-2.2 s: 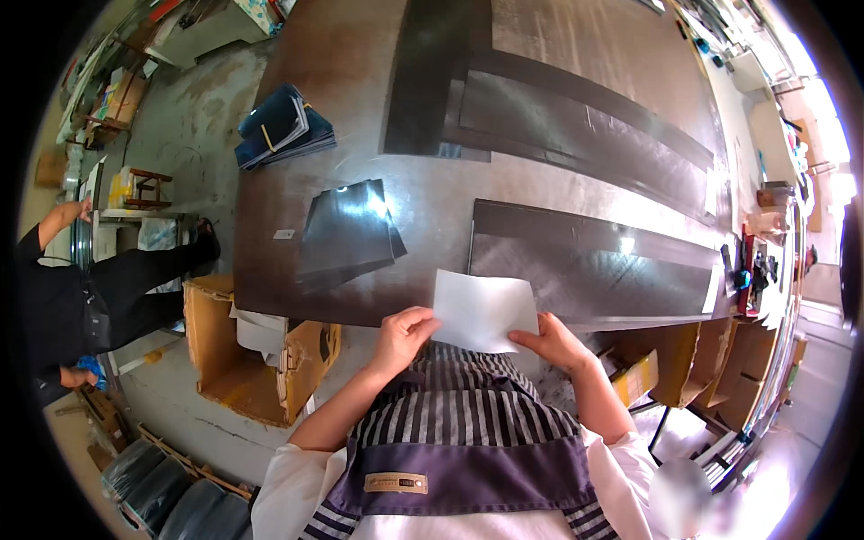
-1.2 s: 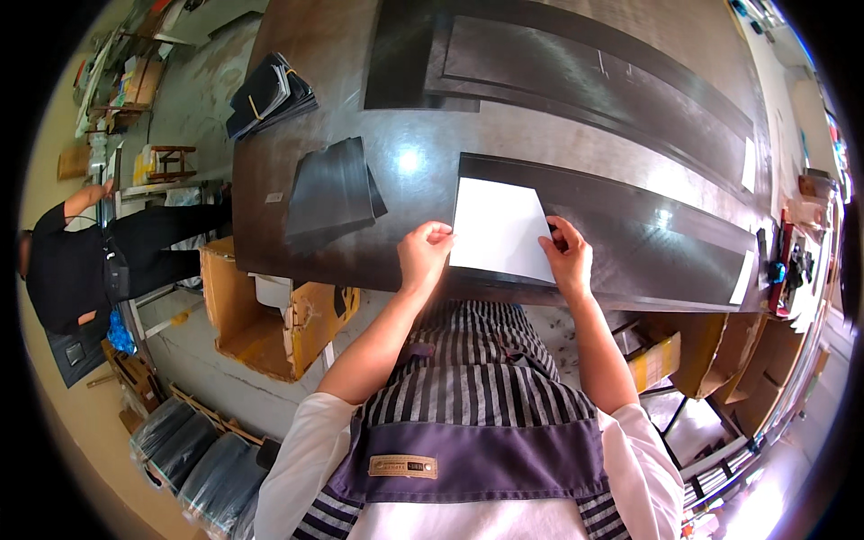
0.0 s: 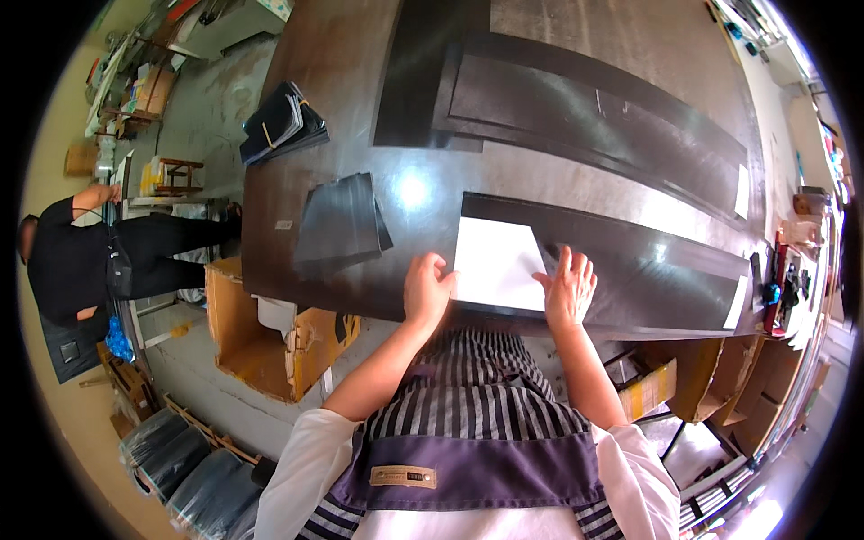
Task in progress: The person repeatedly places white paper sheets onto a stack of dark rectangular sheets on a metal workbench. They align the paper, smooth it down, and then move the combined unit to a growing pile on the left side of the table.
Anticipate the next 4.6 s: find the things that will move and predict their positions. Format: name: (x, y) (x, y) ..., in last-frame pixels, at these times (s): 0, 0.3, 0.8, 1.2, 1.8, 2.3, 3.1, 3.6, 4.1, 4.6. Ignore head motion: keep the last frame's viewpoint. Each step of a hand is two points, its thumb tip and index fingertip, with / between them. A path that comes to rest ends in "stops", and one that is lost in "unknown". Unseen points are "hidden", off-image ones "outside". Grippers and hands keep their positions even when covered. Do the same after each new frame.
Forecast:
long dark glossy sheet: (607, 113) (607, 113) (606, 126) (645, 109) (653, 272) (603, 293) (605, 280) stops
trapezoid sheet, white on one side and dark on the other: (336, 223) (336, 223) (336, 223) (336, 223) (336, 223) (336, 223) (346, 221) (357, 232) (349, 219) (344, 252)
left hand: (455, 276)/(442, 266) (446, 191)/(444, 178) (459, 112)/(437, 110) (499, 46)/(501, 12) (439, 266)/(429, 222) (458, 291)/(446, 253) (318, 251)/(294, 248) (331, 256)/(315, 253) (376, 273)/(353, 249) (337, 286)/(346, 273)
right hand: (547, 273)/(560, 251) (528, 285)/(523, 276) (565, 174)/(578, 154) (667, 176)/(640, 174) (669, 302)/(675, 301) (650, 320)/(667, 328) (528, 299)/(531, 278) (395, 193)/(394, 166) (393, 194)/(403, 182) (419, 262)/(449, 196)

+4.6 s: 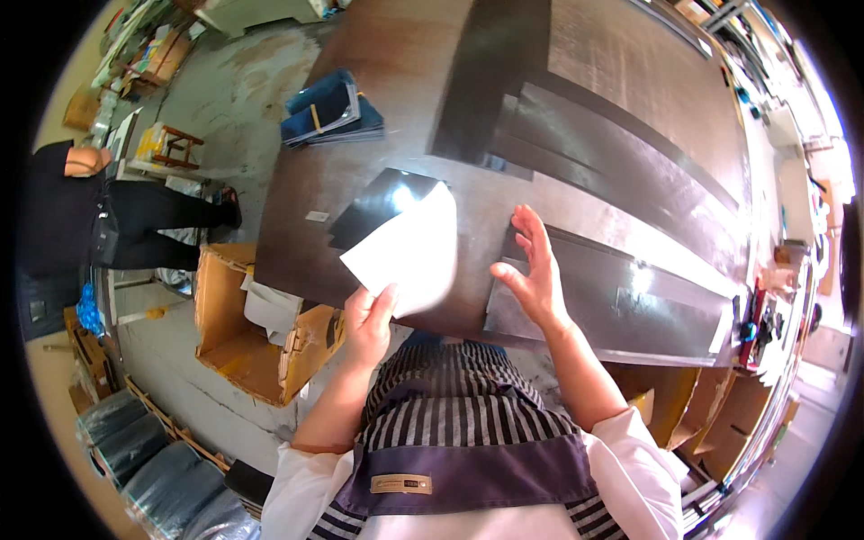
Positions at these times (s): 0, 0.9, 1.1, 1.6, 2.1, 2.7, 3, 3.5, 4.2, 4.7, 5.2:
trapezoid sheet, white on one side and dark on the other: (409, 252) (525, 275) (522, 282) (523, 290) (524, 290) stops
left hand: (392, 286)/(400, 274) (487, 276)/(482, 268) (484, 281)/(480, 276) (485, 289)/(478, 285) (488, 289)/(481, 286) (487, 289)/(480, 285) (488, 289)/(479, 286) (487, 289)/(479, 287) (462, 299)/(469, 290) (485, 237)/(492, 219) (489, 131)/(477, 130)
right hand: (486, 272)/(514, 215) (566, 301)/(571, 292) (561, 308)/(569, 293) (562, 314)/(567, 297) (563, 315)/(567, 298) (564, 315)/(568, 298) (563, 315)/(567, 298) (562, 314)/(566, 298) (568, 327)/(575, 308) (573, 337)/(568, 324) (596, 328)/(595, 315)

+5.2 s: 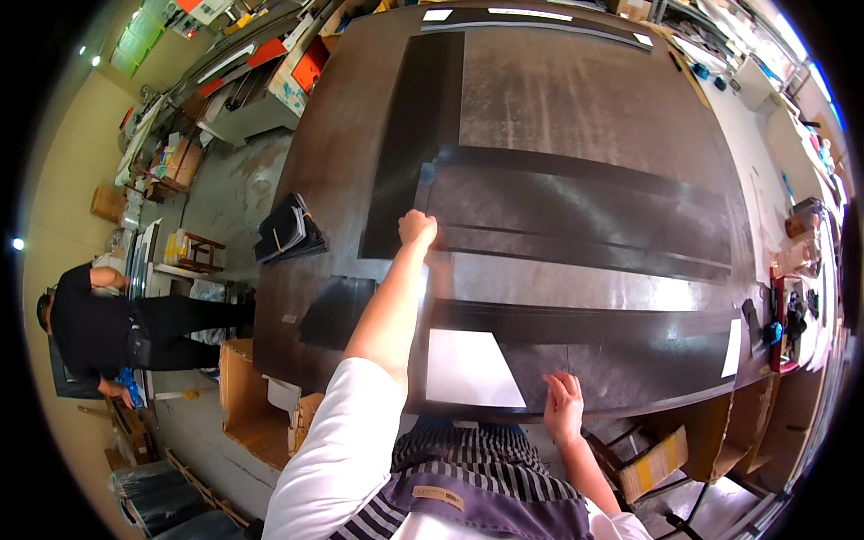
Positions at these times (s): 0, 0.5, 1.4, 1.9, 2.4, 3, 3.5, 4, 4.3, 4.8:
long dark glossy sheet: (581, 209) (602, 196) (576, 376) (596, 364) stops
trapezoid sheet, white on one side and dark on the other: (332, 312) (332, 312) (332, 312) (332, 312) (332, 312) (342, 315) (418, 365) (458, 379) (467, 353) (468, 359)
left hand: (430, 218)/(423, 218) (441, 173)/(440, 132) (426, 379)/(427, 357) (443, 381)/(443, 360) (366, 330)/(353, 314) (326, 319)/(313, 317) (403, 406)/(382, 377) (421, 388)/(421, 383) (431, 357)/(432, 355) (431, 361)/(431, 358)
right hand: (554, 390)/(548, 378) (604, 277)/(584, 273) (640, 398)/(656, 403) (650, 396)/(665, 395) (482, 387)/(479, 373) (449, 389)/(444, 373) (435, 393)/(433, 390) (501, 390)/(508, 385) (507, 362)/(513, 343) (507, 367)/(513, 345)

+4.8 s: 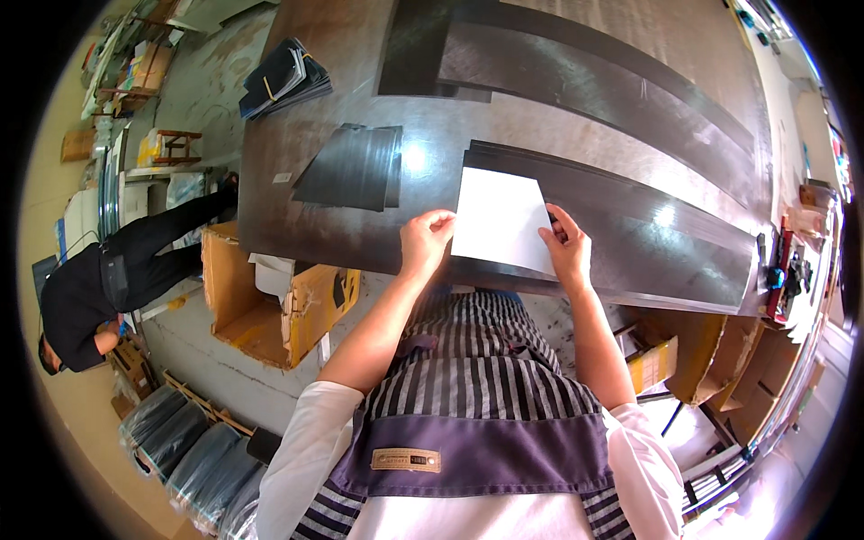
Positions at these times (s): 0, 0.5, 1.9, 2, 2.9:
left hand: (454, 220)/(452, 218) (456, 222)/(450, 217) (456, 230)/(458, 215) (461, 238)/(469, 224) (582, 303)/(594, 304)
right hand: (541, 233)/(548, 209) (540, 235)/(547, 210) (544, 261)/(548, 248) (539, 280)/(537, 266) (574, 357)/(574, 350)

